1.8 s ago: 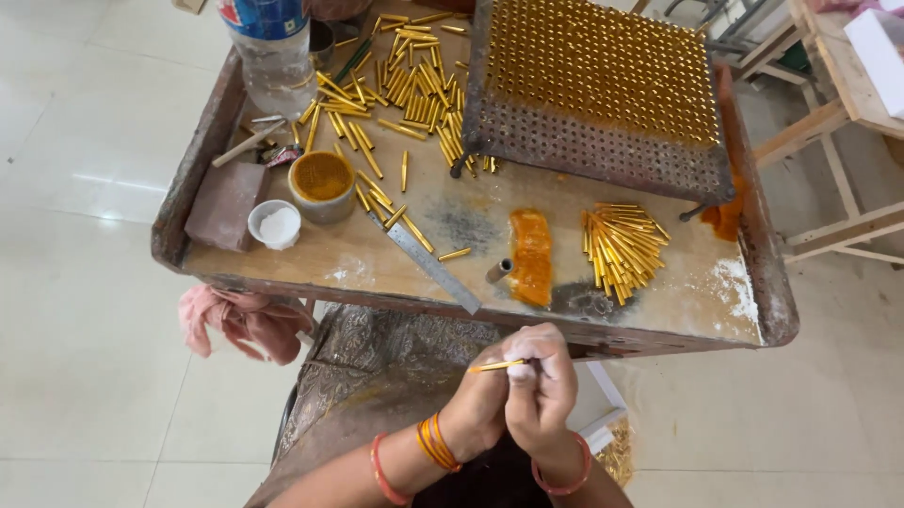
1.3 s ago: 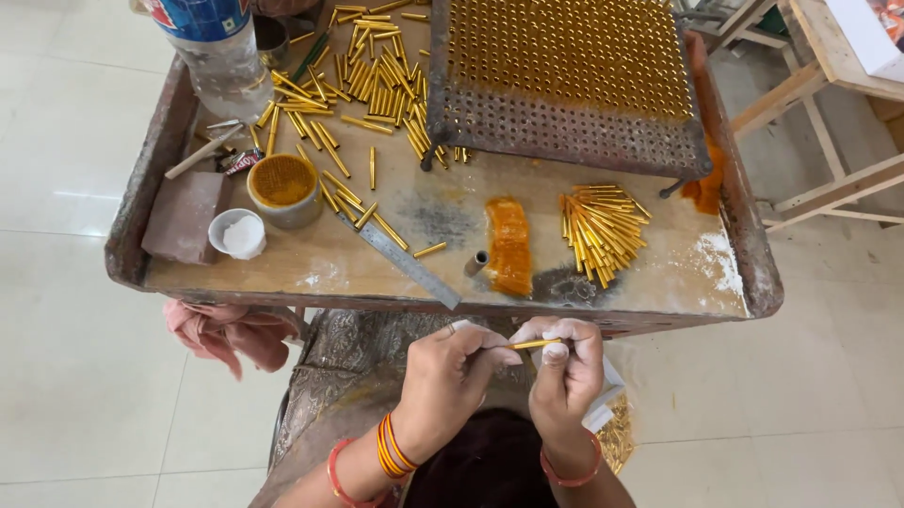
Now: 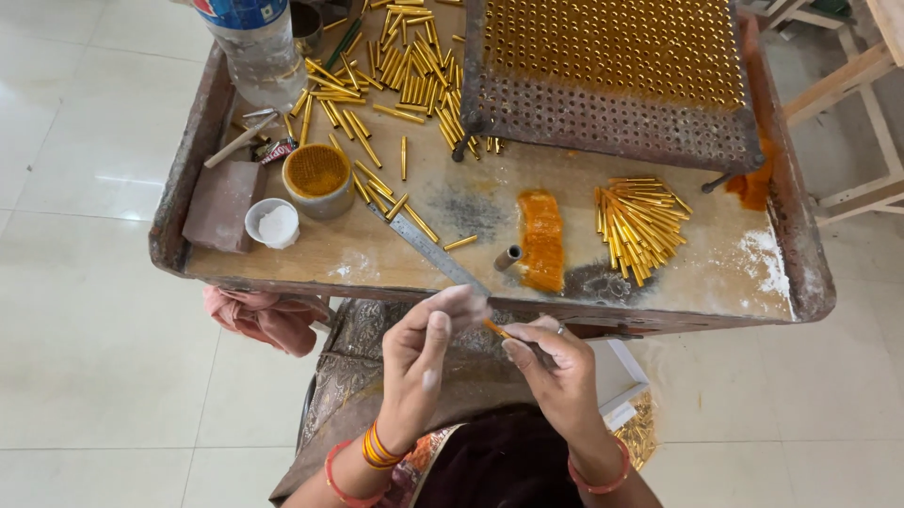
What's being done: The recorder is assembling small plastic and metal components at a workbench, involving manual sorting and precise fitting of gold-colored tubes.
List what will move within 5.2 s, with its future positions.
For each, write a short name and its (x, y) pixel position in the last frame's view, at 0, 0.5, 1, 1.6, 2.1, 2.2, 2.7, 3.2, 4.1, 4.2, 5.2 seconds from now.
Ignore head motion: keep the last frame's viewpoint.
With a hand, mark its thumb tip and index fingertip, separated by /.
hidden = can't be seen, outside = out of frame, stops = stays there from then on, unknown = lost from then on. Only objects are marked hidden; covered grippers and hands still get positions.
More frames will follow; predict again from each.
gold tube: (503, 333) (496, 315) (490, 305) (493, 308) (658, 255) hidden hidden hidden hidden hidden hidden
gold tube: (460, 243) (460, 243) (460, 243) (460, 243) (471, 243) (477, 236) (550, 343) (552, 349) (520, 317) (514, 314) (508, 334)
left hand: (453, 318)/(469, 296) (459, 313)/(437, 272) (460, 311)/(438, 272) (462, 311)/(440, 270) (473, 248)/(468, 235) (476, 241)/(472, 234) (540, 350)/(543, 302) (543, 359)/(547, 306) (510, 342)/(517, 325) (512, 336)/(513, 330) (494, 339)/(498, 327)
right hand: (507, 345)/(505, 326) (500, 329)/(500, 308) (499, 322)/(498, 299) (494, 320)/(493, 301) (637, 246)/(657, 227) (621, 249)/(631, 239) (558, 262)/(560, 253) (561, 264)/(566, 252) (533, 356)/(541, 346) (527, 358)/(532, 356) (545, 329)/(543, 323)

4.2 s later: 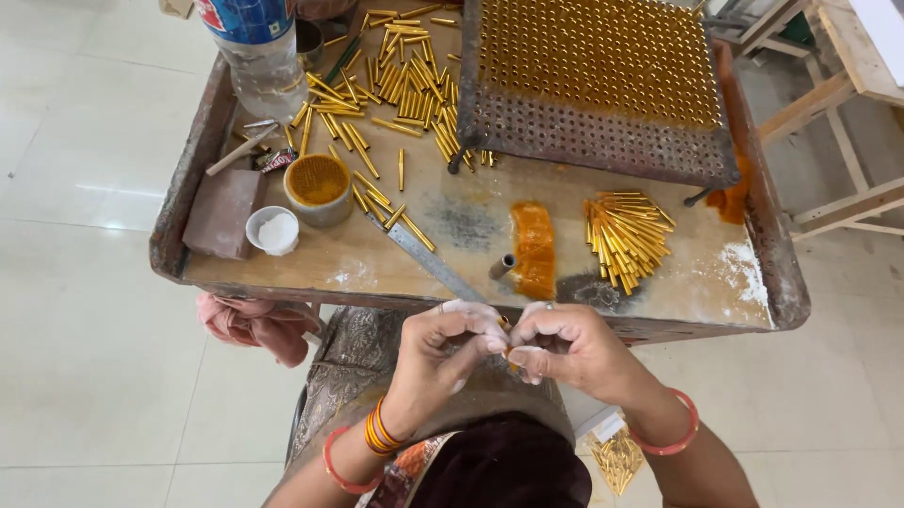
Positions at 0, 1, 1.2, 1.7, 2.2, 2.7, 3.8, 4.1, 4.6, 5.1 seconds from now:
gold tube: (501, 323) (496, 344) (496, 342) (497, 345) (489, 339) (509, 296) (545, 298) hidden hidden hidden
gold tube: (414, 237) (414, 237) (414, 237) (414, 237) (414, 237) (414, 237) (414, 237) (430, 236) (459, 233) (460, 250)
left hand: (499, 345)/(500, 339) (482, 348)/(486, 336) (483, 348)/(485, 336) (479, 348)/(479, 338) (475, 343)/(475, 332) (467, 343)/(466, 324) (478, 327)/(478, 311) (426, 249)/(443, 219) (443, 248)/(456, 202) (460, 257)/(473, 234)
right hand: (514, 366)/(518, 364) (531, 338)/(528, 333) (525, 340)/(524, 334) (510, 352)/(516, 325) (493, 351)/(496, 321) (514, 297)/(522, 288) (547, 304)/(549, 295) (518, 264)/(531, 251) (501, 277)/(520, 259) (498, 279)/(511, 257)

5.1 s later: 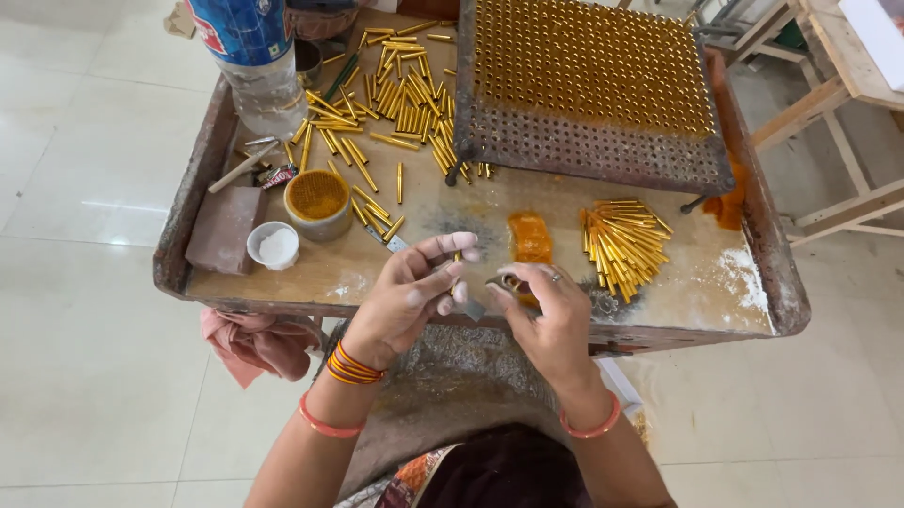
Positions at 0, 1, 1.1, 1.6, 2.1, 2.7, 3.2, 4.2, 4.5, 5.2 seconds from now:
gold tube: hidden hidden hidden hidden (547, 351) (527, 354) (492, 358) (493, 350) (496, 362) (512, 363)
gold tube: (458, 260) (446, 244) stops
gold tube: (455, 286) (463, 225) stops
left hand: (457, 266)/(470, 243) (477, 339)/(491, 340) (480, 356)/(499, 361) (503, 345)/(534, 360) (512, 368)/(508, 337) (513, 375)/(510, 345) (479, 357)/(449, 297) (445, 345)/(436, 309) (497, 359)/(502, 363) (517, 377)/(520, 367)
right hand: (496, 287)/(508, 265) (486, 292)/(498, 271) (485, 292)/(499, 271) (513, 283)/(520, 268) (565, 346)/(559, 342) (560, 360)/(564, 353) (501, 373)/(507, 350) (500, 363)/(501, 342) (514, 369)/(519, 354) (520, 351)/(521, 353)

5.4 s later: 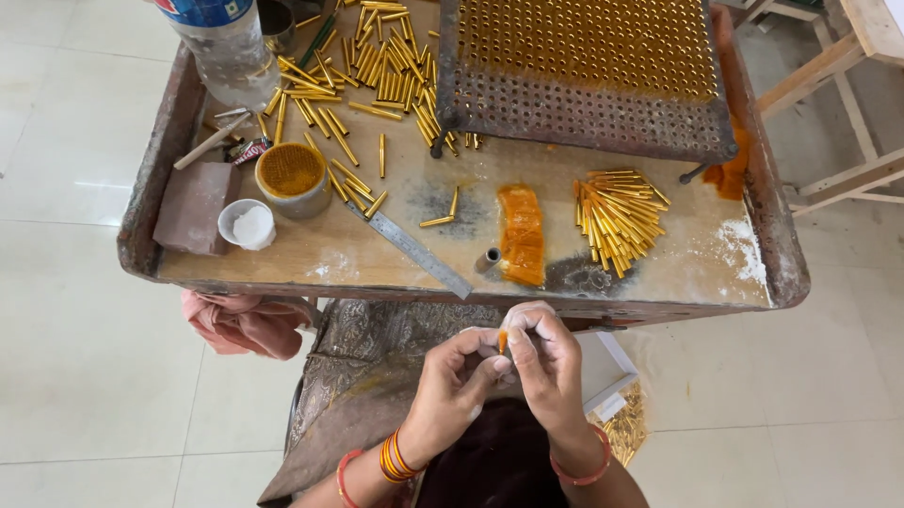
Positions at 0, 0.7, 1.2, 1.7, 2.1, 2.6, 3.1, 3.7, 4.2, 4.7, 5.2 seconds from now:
gold tube: (503, 349) (492, 353) (477, 348) (480, 347) (478, 345) (470, 313) (472, 306) (476, 311) (620, 248) hidden hidden
gold tube: (436, 220) (436, 220) (436, 220) (436, 220) (436, 220) (436, 220) (436, 220) (436, 220) (432, 231) (486, 283) (535, 331)
left hand: (506, 361)/(511, 345) (492, 360)/(503, 342) (479, 348)/(486, 342) (458, 338)/(438, 277) (452, 328)/(437, 278) (441, 315)/(418, 274) (442, 312)/(416, 274) (449, 325)/(464, 291) (434, 244)/(430, 228) (471, 298)/(479, 280) (529, 340)/(529, 286)
right hand: (511, 333)/(510, 335) (554, 309)/(549, 318) (515, 331)/(521, 320) (483, 365)/(483, 339) (483, 362)/(479, 334) (478, 327)/(476, 306) (473, 318)/(475, 299) (475, 318)/(476, 300) (607, 250)/(620, 234) (535, 238)/(535, 222) (537, 242)/(537, 232)

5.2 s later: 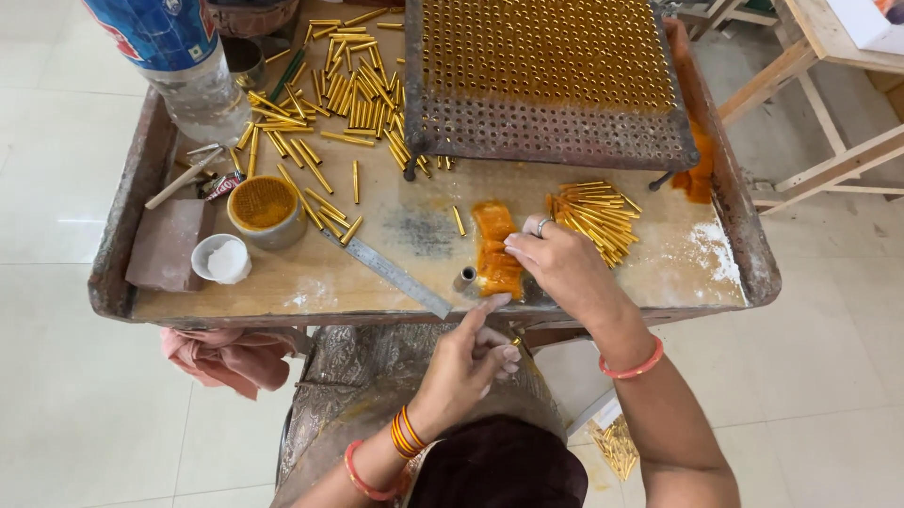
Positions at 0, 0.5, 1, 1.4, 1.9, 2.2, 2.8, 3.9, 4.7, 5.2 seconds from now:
gold tube: (516, 341) (510, 370) (455, 318) (461, 330) (468, 331) (444, 316) (473, 345) (468, 352) (463, 355) (449, 330)
tuft of orange bristles: hidden hidden (476, 340) (473, 353) (480, 349) (466, 340) (482, 362) (477, 374) (479, 379) (468, 344)
left hand: (511, 351)/(508, 298) (492, 388)/(509, 383) (461, 354)/(464, 319) (456, 340)/(463, 337) (464, 348)/(464, 344) (439, 329)/(443, 325) (462, 347)/(472, 355) (458, 357)/(467, 363) (462, 368)/(464, 365) (456, 349)/(448, 340)
right hand: (511, 254)/(511, 244) (514, 254)/(516, 243) (492, 352)/(494, 346) (469, 396)/(479, 332) (491, 357)/(490, 343) (502, 337)/(505, 327) (473, 381)/(490, 338) (514, 275)/(517, 261) (507, 269)/(506, 260) (485, 353)/(485, 340)

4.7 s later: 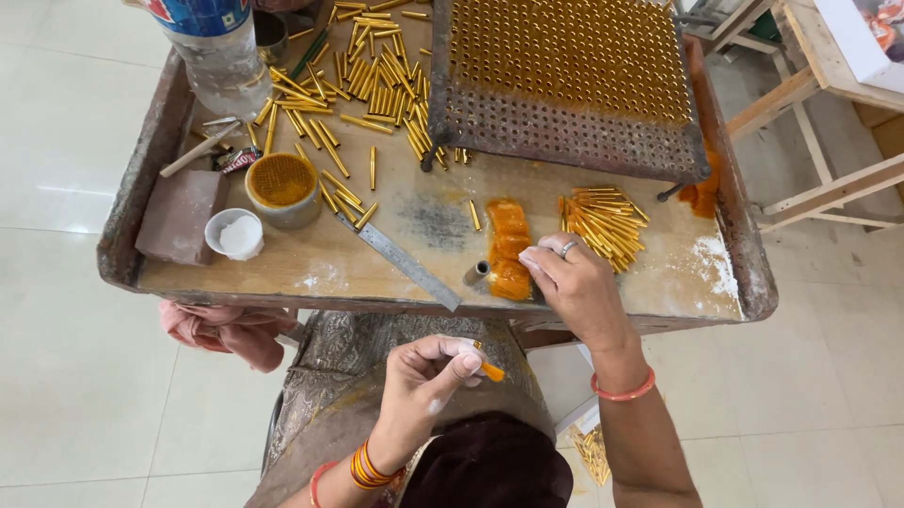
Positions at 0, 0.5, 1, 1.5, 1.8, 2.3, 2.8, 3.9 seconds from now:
gold tube: (477, 346) (469, 320) (469, 323) (482, 368) (476, 326) (479, 341) stops
tuft of orange bristles: (492, 371) (486, 335) (482, 350) (503, 368) (507, 348) (514, 337) (506, 339) hidden
left hand: (475, 359)/(477, 357) (474, 339)/(467, 329) (466, 335)/(466, 335) (476, 349)/(487, 351) (473, 346)/(483, 336) (468, 345)/(466, 334) (468, 345)/(467, 334) (459, 344)/(456, 334)
right hand: (526, 264)/(527, 254) (504, 345)/(504, 332) (490, 375)/(503, 322) (490, 355)/(497, 351) (506, 346)/(508, 341) (515, 336)/(513, 332) (504, 339)/(505, 333) (480, 349)/(490, 307)

